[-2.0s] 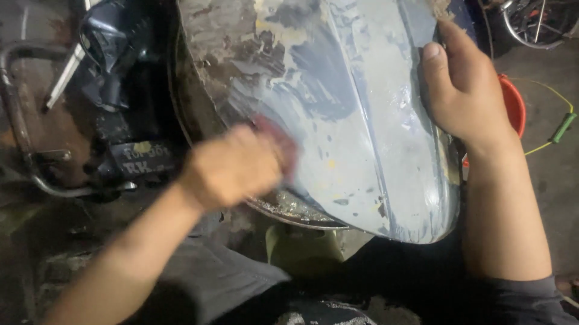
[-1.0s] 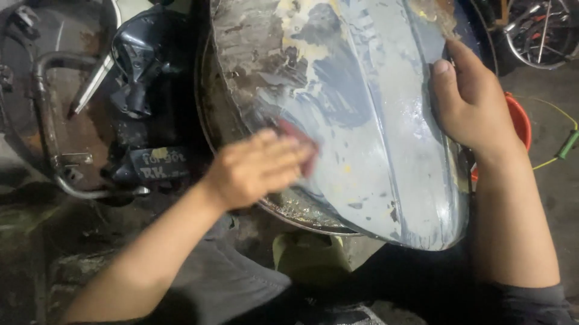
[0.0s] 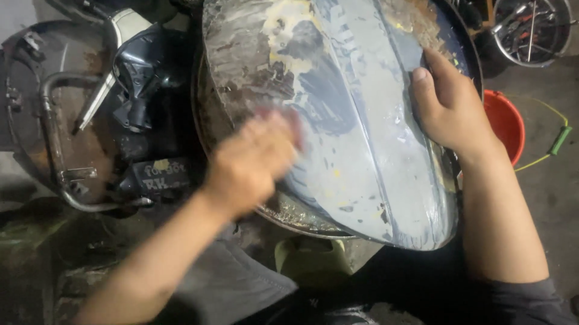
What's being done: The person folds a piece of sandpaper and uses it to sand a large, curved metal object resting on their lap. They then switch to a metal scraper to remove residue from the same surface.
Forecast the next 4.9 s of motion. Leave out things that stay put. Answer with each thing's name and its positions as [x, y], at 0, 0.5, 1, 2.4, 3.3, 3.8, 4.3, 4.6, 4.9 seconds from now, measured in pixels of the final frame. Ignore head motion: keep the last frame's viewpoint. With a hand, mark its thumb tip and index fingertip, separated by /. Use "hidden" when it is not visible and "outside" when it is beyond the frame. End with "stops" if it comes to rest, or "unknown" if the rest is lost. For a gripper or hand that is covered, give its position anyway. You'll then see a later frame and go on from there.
folded dark red sandpaper: [284, 125] [279, 110] [318, 158] [303, 152] [310, 157] [286, 126] [272, 107] [278, 114] [288, 125]
paintbrush with orange handle: hidden hidden hidden hidden [534, 9] [398, 108] [387, 100] [396, 101] [404, 106]
left hand: [296, 148]/[297, 146] [273, 125]/[290, 134] [320, 176]/[327, 178] [305, 166]/[317, 174] [312, 174]/[320, 179] [287, 147]/[299, 153] [266, 129]/[277, 141] [268, 133]/[284, 143] [293, 146]/[286, 160]
right hand: [420, 71]/[413, 48] [419, 73]/[425, 51] [420, 74]/[419, 51] [445, 104]/[433, 120] [542, 50]/[529, 36] [416, 103]/[415, 102] [397, 89]/[389, 100] [408, 93]/[405, 95] [414, 112]/[420, 108]

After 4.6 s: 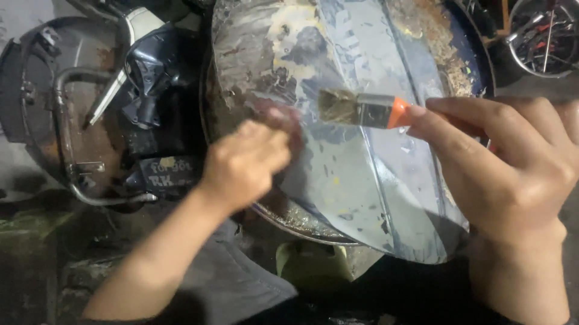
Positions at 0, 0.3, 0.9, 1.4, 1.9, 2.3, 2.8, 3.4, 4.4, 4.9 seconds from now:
folded dark red sandpaper: [280, 119] [289, 131] [311, 148] [284, 115] [283, 127] [302, 150] [294, 138] [304, 151] [289, 124] [281, 128]
paintbrush with orange handle: [398, 113] [406, 118] [422, 108] [502, 76] hidden hidden hidden hidden hidden hidden
left hand: [270, 139]/[285, 149] [293, 152]/[286, 166] [318, 173]/[312, 178] [292, 145]/[296, 144] [284, 147]/[293, 154] [310, 178]/[317, 177] [304, 167]/[307, 160] [310, 181]/[311, 178] [300, 134]/[289, 138] [288, 155]/[290, 156]
right hand: [412, 105]/[408, 107] [416, 124]/[423, 121] [436, 106]/[438, 109] [525, 112]/[509, 103] [466, 142]/[438, 140] [468, 70]/[433, 82] [447, 84]/[447, 110] [445, 84]/[435, 95] [445, 84]/[441, 111] [442, 83]/[438, 114]

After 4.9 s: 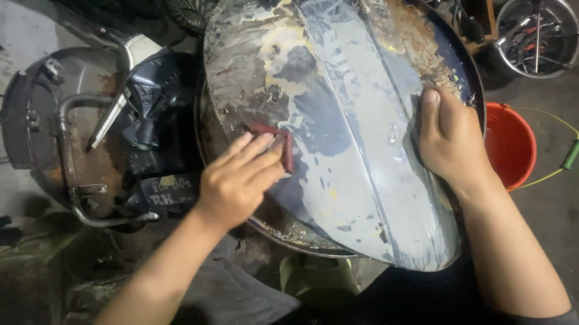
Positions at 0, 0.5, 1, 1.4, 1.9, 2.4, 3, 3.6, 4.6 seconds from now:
folded dark red sandpaper: [275, 143] [275, 129] [279, 139] [304, 166] [276, 132] [266, 121] [278, 131] [304, 163] [297, 152]
left hand: [283, 168]/[286, 169] [283, 158]/[285, 157] [287, 155]/[289, 163] [312, 190]/[316, 193] [296, 155]/[289, 153] [272, 148]/[282, 147] [294, 163]/[295, 156] [312, 192]/[318, 185] [307, 175]/[311, 177]
right hand: [429, 91]/[428, 120] [429, 93]/[423, 115] [427, 93]/[417, 105] [432, 91]/[419, 90] [430, 92]/[420, 104] [431, 89]/[419, 96] [428, 90]/[417, 109] [425, 94]/[414, 92] [427, 93]/[414, 92]

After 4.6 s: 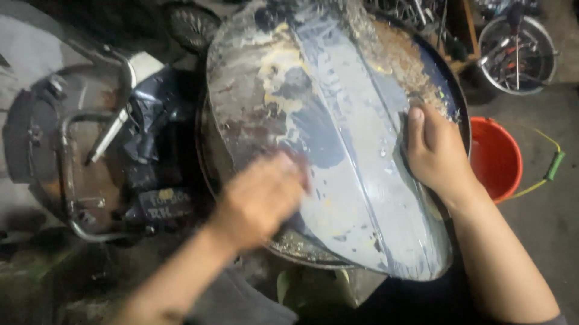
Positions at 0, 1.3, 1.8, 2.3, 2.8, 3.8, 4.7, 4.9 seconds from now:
folded dark red sandpaper: [293, 164] [302, 176] [265, 142] [268, 136] [273, 135] [272, 130] [278, 145] [288, 156]
left hand: [303, 186]/[307, 188] [311, 197]/[317, 195] [277, 170]/[282, 169] [275, 162]/[282, 165] [283, 165]/[289, 160] [282, 160]/[286, 157] [288, 163]/[296, 164] [301, 179]/[306, 178]
right hand: [413, 110]/[402, 109] [413, 109]/[409, 131] [414, 109]/[411, 132] [414, 111]/[406, 121] [411, 111]/[405, 130] [413, 110]/[410, 133] [411, 111]/[401, 121] [411, 110]/[402, 123]

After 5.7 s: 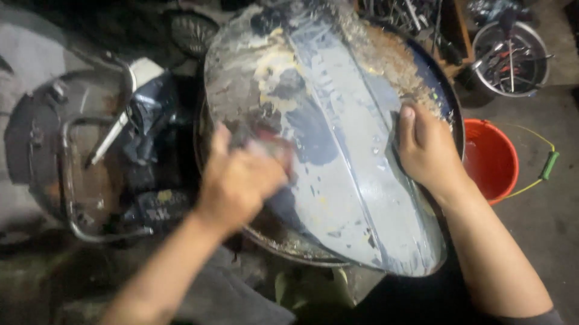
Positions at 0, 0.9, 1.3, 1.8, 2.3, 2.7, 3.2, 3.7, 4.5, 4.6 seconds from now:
folded dark red sandpaper: [275, 152] [286, 178] [253, 145] [264, 165] [272, 173] [298, 207] [265, 167] [269, 169] [300, 202] [273, 167]
left hand: [298, 201]/[279, 159] [296, 207]/[301, 206] [261, 167]/[265, 167] [274, 188]/[271, 187] [280, 190]/[280, 192] [303, 230]/[305, 233] [277, 193]/[276, 193] [279, 191]/[280, 195] [305, 223]/[307, 227] [277, 185]/[280, 188]
right hand: [405, 111]/[400, 124] [405, 109]/[396, 108] [403, 109]/[393, 109] [403, 109]/[395, 108] [404, 109]/[397, 123] [404, 108]/[402, 129] [406, 109]/[396, 114] [407, 109]/[398, 113] [405, 107]/[404, 125] [406, 108]/[404, 121]

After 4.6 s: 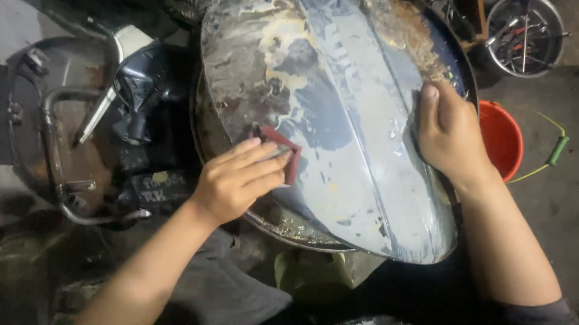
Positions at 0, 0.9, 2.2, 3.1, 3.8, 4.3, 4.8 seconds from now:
folded dark red sandpaper: [280, 152] [300, 190] [262, 127] [235, 96] [212, 104] [246, 112] [274, 121]
left hand: [285, 171]/[287, 175] [308, 210]/[308, 214] [261, 151]/[281, 147] [237, 123]/[245, 108] [219, 132]/[222, 116] [247, 141]/[259, 132] [276, 148]/[293, 143]
right hand: [428, 89]/[422, 103] [426, 88]/[423, 110] [427, 81]/[418, 74] [419, 63]/[419, 87] [434, 48]/[423, 66] [410, 46]/[428, 78] [411, 43]/[414, 74]

